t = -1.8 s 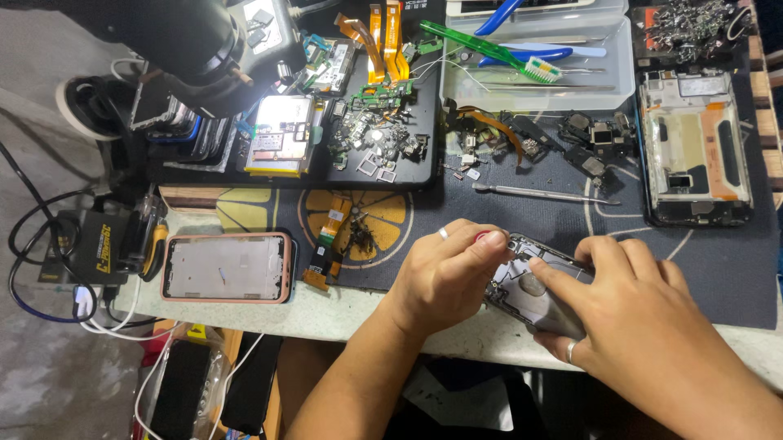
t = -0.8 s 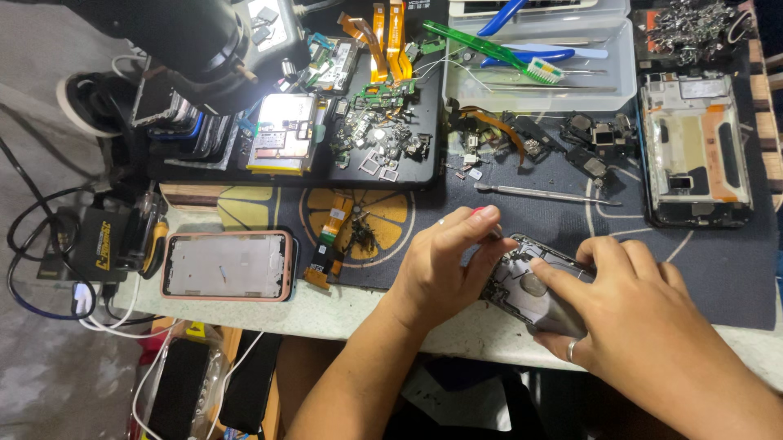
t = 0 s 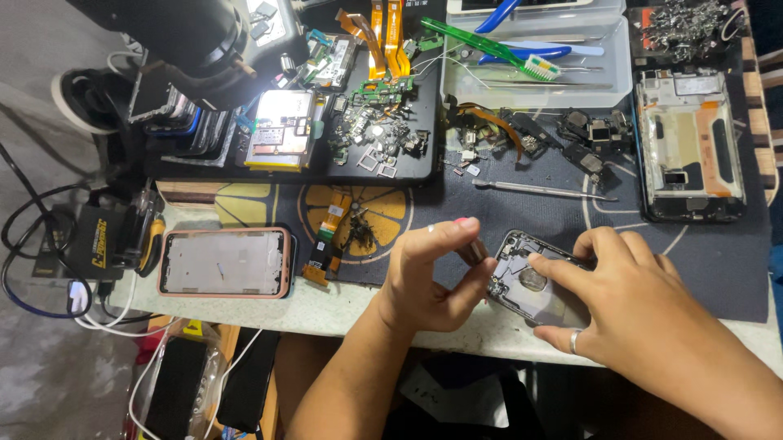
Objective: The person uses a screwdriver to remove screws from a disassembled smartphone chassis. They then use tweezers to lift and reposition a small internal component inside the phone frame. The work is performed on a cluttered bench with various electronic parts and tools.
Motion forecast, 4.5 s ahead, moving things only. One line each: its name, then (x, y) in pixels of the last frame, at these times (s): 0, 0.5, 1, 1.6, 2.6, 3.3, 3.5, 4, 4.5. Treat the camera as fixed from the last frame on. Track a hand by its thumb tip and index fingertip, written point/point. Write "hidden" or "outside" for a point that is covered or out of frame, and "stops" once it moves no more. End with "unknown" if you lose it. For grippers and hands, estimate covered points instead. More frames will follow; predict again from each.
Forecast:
silver smartphone chassis: (562, 293) (561, 289) (563, 289) (562, 291) (570, 295) (576, 302) stops
red-capped precision screwdriver: (475, 248) (480, 249) (479, 251) (494, 258) (512, 289) (507, 290) (503, 286) (521, 261) (491, 271)
left hand: (491, 256)/(468, 221) (489, 257)/(482, 227) (490, 256)/(476, 229) (504, 272)/(498, 245) (502, 305)/(517, 293) (513, 301)/(523, 292) (512, 299)/(519, 287) (514, 285)/(540, 265) (492, 296)/(499, 275)
right hand: (544, 336)/(536, 258) (551, 335)/(535, 256) (546, 332)/(541, 257) (546, 333)/(537, 259) (538, 325)/(538, 254) (583, 375)/(566, 330) (585, 370)/(567, 326) (603, 363)/(581, 319) (683, 371)/(650, 321)

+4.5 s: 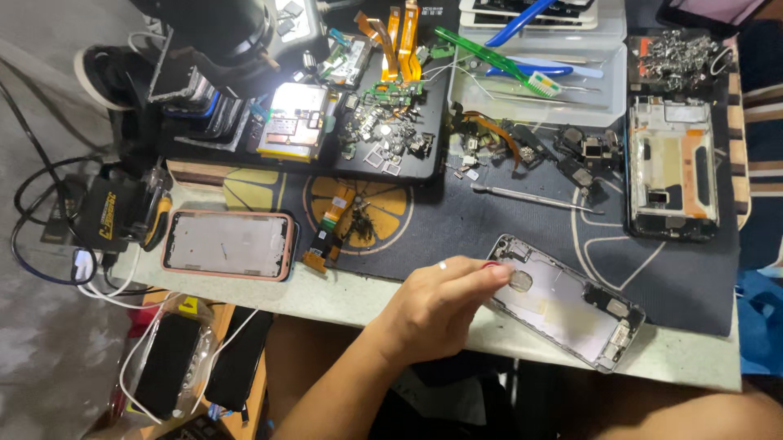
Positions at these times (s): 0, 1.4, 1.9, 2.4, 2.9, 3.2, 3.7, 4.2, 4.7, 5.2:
silver smartphone chassis: (560, 303) (550, 303) (550, 304) (550, 305) (549, 304) (549, 305) (551, 293) (496, 358) (531, 266) (535, 275)
red-capped precision screwdriver: (492, 269) (468, 285) (465, 289) (466, 292) (466, 294) (464, 294) (406, 263) (397, 257) (378, 247) (397, 252)
left hand: (491, 293)/(499, 270) (480, 292)/(471, 280) (474, 291)/(461, 288) (475, 294)/(467, 288) (475, 294)/(471, 290) (473, 296)/(468, 292) (419, 271)/(370, 246) (407, 261)/(354, 231) (383, 251)/(333, 225) (406, 259)/(356, 230)
right hand: (663, 375)/(634, 328) (524, 331)/(509, 282) (524, 334)/(508, 282) (522, 334)/(508, 282) (523, 333)/(507, 283) (524, 334)/(508, 283) (510, 295)/(474, 259) (510, 288)/(508, 271) (606, 273)/(605, 248) (603, 277)/(601, 256)

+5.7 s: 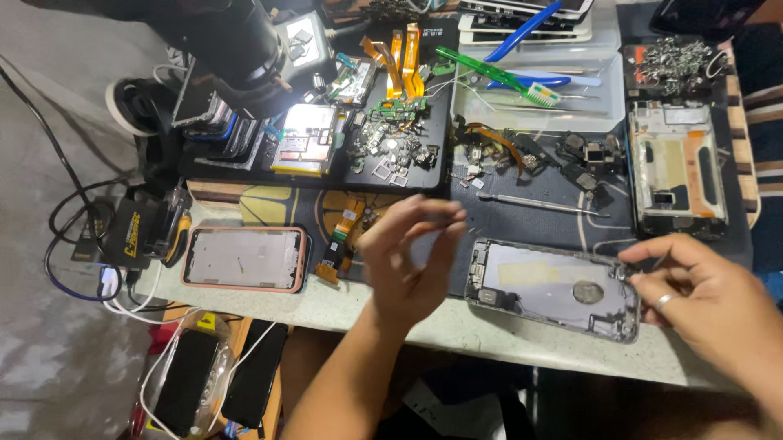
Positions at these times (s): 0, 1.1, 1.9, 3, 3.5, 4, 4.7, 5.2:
red-capped precision screwdriver: (440, 220) (486, 215) (492, 217) (509, 217) (496, 209) (492, 217) (497, 215) (473, 211)
left hand: (454, 229)/(414, 208) (494, 225)/(482, 196) (495, 234)/(496, 207) (508, 234)/(515, 208) (498, 230)/(513, 199) (502, 229)/(514, 196) (497, 236)/(508, 197) (492, 220)/(452, 174)
right hand: (632, 286)/(624, 264) (529, 337)/(527, 266) (529, 336)/(526, 263) (529, 338)/(527, 264) (526, 337)/(527, 266) (526, 338)/(525, 265) (525, 336)/(524, 264) (540, 330)/(523, 261)

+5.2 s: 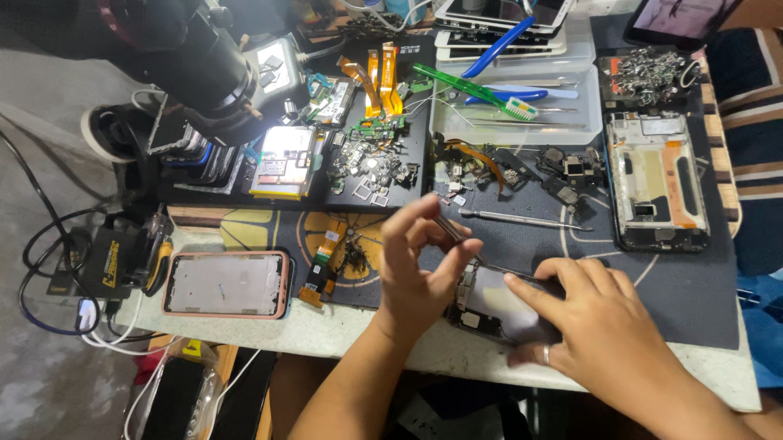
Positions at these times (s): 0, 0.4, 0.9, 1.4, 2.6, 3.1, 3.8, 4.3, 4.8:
silver smartphone chassis: (529, 312) (529, 316) (530, 318) (530, 320) (550, 312) stops
red-capped precision screwdriver: (454, 235) (472, 239) (474, 243) (474, 248) (465, 252) (471, 264) (478, 258) (487, 253) (493, 258)
left hand: (474, 242)/(430, 199) (484, 256)/(442, 196) (489, 255)/(439, 202) (492, 259)/(447, 209) (485, 262)/(456, 234) (489, 273)/(468, 246) (493, 267)/(479, 241) (492, 268)/(490, 237) (508, 271)/(505, 244)
right hand: (529, 349)/(509, 279) (529, 304)/(532, 287) (527, 299)/(530, 287) (512, 319)/(521, 285) (534, 356)/(519, 288) (531, 351)/(521, 287) (530, 354)/(519, 288) (529, 351)/(519, 289) (530, 357)/(516, 291)

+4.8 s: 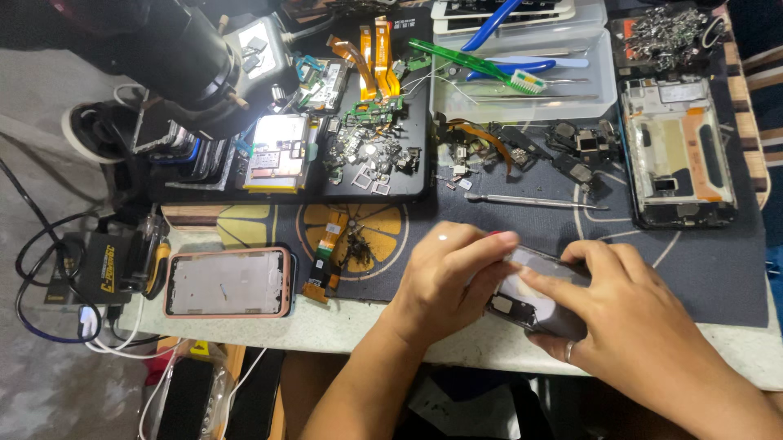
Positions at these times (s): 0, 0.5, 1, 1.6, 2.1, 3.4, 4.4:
red-capped precision screwdriver: (499, 246) (501, 244) (503, 248) (504, 245) (486, 235) (481, 245) (482, 243)
left hand: (516, 258)/(511, 231) (516, 264)/(519, 229) (512, 264)/(515, 230) (491, 268)/(508, 237) (492, 249)/(488, 214) (486, 257)/(450, 207) (488, 253)/(485, 232)
right hand: (541, 343)/(524, 275) (540, 342)/(529, 276) (540, 342)/(526, 273) (536, 339)/(522, 273) (535, 333)/(519, 269) (530, 299)/(528, 263) (522, 333)/(513, 267)

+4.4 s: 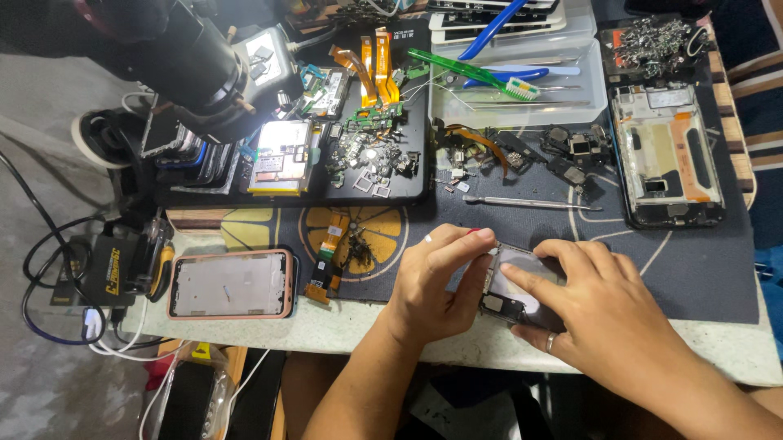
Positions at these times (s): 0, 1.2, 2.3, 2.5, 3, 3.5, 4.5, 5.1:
red-capped precision screwdriver: (478, 243) (488, 245) (488, 251) (489, 247) (490, 242) (489, 241) (470, 245) (445, 243)
left hand: (484, 253)/(481, 231) (488, 258)/(494, 235) (488, 261)/(504, 240) (483, 258)/(498, 233) (490, 259)/(500, 232) (492, 255)/(498, 225) (473, 247)/(425, 202) (459, 240)/(418, 213)
right hand: (519, 334)/(509, 270) (519, 335)/(511, 272) (517, 335)/(511, 271) (520, 336)/(509, 270) (519, 337)/(510, 272) (519, 338)/(509, 272) (529, 294)/(529, 278) (533, 340)/(531, 264)

